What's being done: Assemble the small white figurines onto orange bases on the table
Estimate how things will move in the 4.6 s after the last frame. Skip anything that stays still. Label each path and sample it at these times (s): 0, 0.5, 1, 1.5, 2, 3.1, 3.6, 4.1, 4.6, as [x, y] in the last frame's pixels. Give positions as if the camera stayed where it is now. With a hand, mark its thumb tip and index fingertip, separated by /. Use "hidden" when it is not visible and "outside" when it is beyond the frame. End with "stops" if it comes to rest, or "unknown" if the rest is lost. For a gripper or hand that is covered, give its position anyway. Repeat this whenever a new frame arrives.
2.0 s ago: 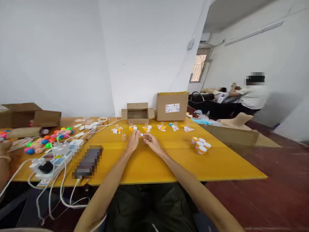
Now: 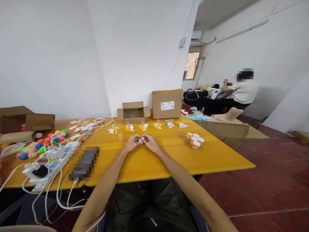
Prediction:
small white figurine: [142, 139] [141, 140] [142, 140] [142, 138] [136, 134] [140, 136] stops
left hand: [144, 144]/[142, 140] [144, 144]/[141, 139] [144, 144]/[142, 141] [144, 138]/[143, 136] [138, 132]/[136, 132] [141, 134]/[140, 137] [142, 135]/[141, 135] stops
right hand: [141, 140]/[139, 140] [142, 138]/[140, 137] [142, 136]/[141, 133] [140, 137]/[140, 135] [139, 143]/[139, 139] [141, 137]/[140, 140] [140, 136]/[138, 140] [140, 135]/[141, 141] [140, 134]/[141, 141]

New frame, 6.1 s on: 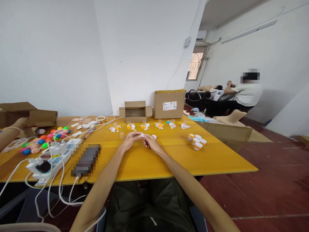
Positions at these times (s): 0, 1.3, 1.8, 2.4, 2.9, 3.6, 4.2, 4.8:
left hand: [143, 138]/[142, 135] [135, 137]/[137, 139] [141, 134]/[142, 136] [144, 137]/[143, 136] [145, 138]/[144, 136] [144, 138]/[144, 137] [144, 138]/[144, 137] [139, 136]/[140, 137]

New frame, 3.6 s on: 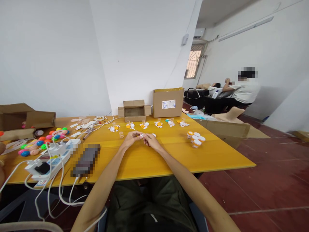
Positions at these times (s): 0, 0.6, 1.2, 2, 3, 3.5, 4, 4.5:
small white figurine: [142, 136] [142, 136] [141, 135] [136, 138] stops
round orange and white base: [154, 135] [154, 135] [154, 135] [154, 135] [148, 137] stops
left hand: [144, 137]/[143, 136] [144, 137]/[143, 136] [139, 136]/[139, 136] [131, 138]/[135, 139] [138, 139]/[138, 138] [135, 137]/[136, 138] stops
right hand: [141, 134]/[144, 141] [141, 133]/[144, 141] [141, 134]/[141, 141] [138, 142]/[136, 141] [147, 139]/[144, 135] [144, 141]/[141, 136] [146, 140]/[143, 135] [147, 138]/[145, 135]

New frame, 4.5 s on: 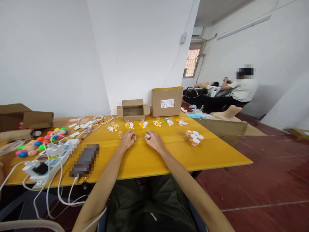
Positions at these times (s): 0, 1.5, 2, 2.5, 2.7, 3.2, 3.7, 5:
round orange and white base: [147, 136] [153, 134] [153, 134] [153, 134] [153, 134] [147, 137] stops
left hand: [133, 136]/[136, 137] [133, 136]/[137, 137] [128, 131]/[131, 131] [123, 133]/[126, 131] [128, 132]/[131, 131] [135, 135]/[135, 132] [134, 135]/[134, 134] [128, 135]/[128, 136]
right hand: [146, 137]/[144, 134] [140, 140]/[136, 138] [139, 140]/[137, 140] [137, 142]/[134, 139] [137, 143]/[133, 139] [148, 134]/[145, 133] [144, 138]/[144, 137] [142, 140]/[141, 140]

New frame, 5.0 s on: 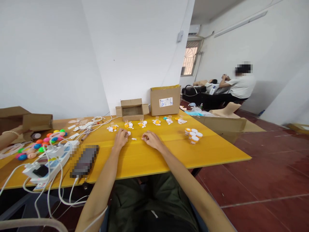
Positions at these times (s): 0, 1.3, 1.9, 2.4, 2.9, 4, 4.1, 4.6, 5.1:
small white figurine: [134, 139] [131, 136] [130, 136] [130, 137] [129, 137] [125, 139] stops
left hand: [127, 135]/[128, 135] [131, 137]/[132, 136] [127, 138]/[128, 135] [128, 140]/[129, 136] [128, 137]/[127, 136] [141, 143]/[143, 134] [141, 142]/[143, 133] [142, 142]/[142, 136] [141, 142]/[140, 140]

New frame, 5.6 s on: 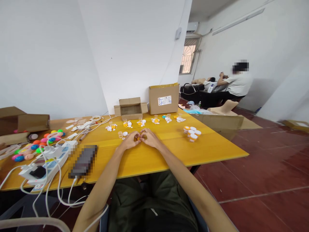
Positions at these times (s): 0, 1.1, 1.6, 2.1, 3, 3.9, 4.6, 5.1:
round orange and white base: [140, 137] [139, 138] [139, 137] [140, 138] [134, 132] [138, 132] stops
left hand: [140, 141]/[139, 139] [140, 141]/[140, 140] [140, 141]/[140, 141] [140, 142]/[140, 142] [135, 132]/[134, 133] [139, 134]/[139, 134] stops
right hand: [140, 140]/[140, 140] [140, 139]/[140, 141] [140, 139]/[140, 140] [142, 138]/[142, 138] [137, 139]/[134, 140] [137, 134]/[137, 131] [138, 135]/[140, 133] [142, 130]/[145, 130]

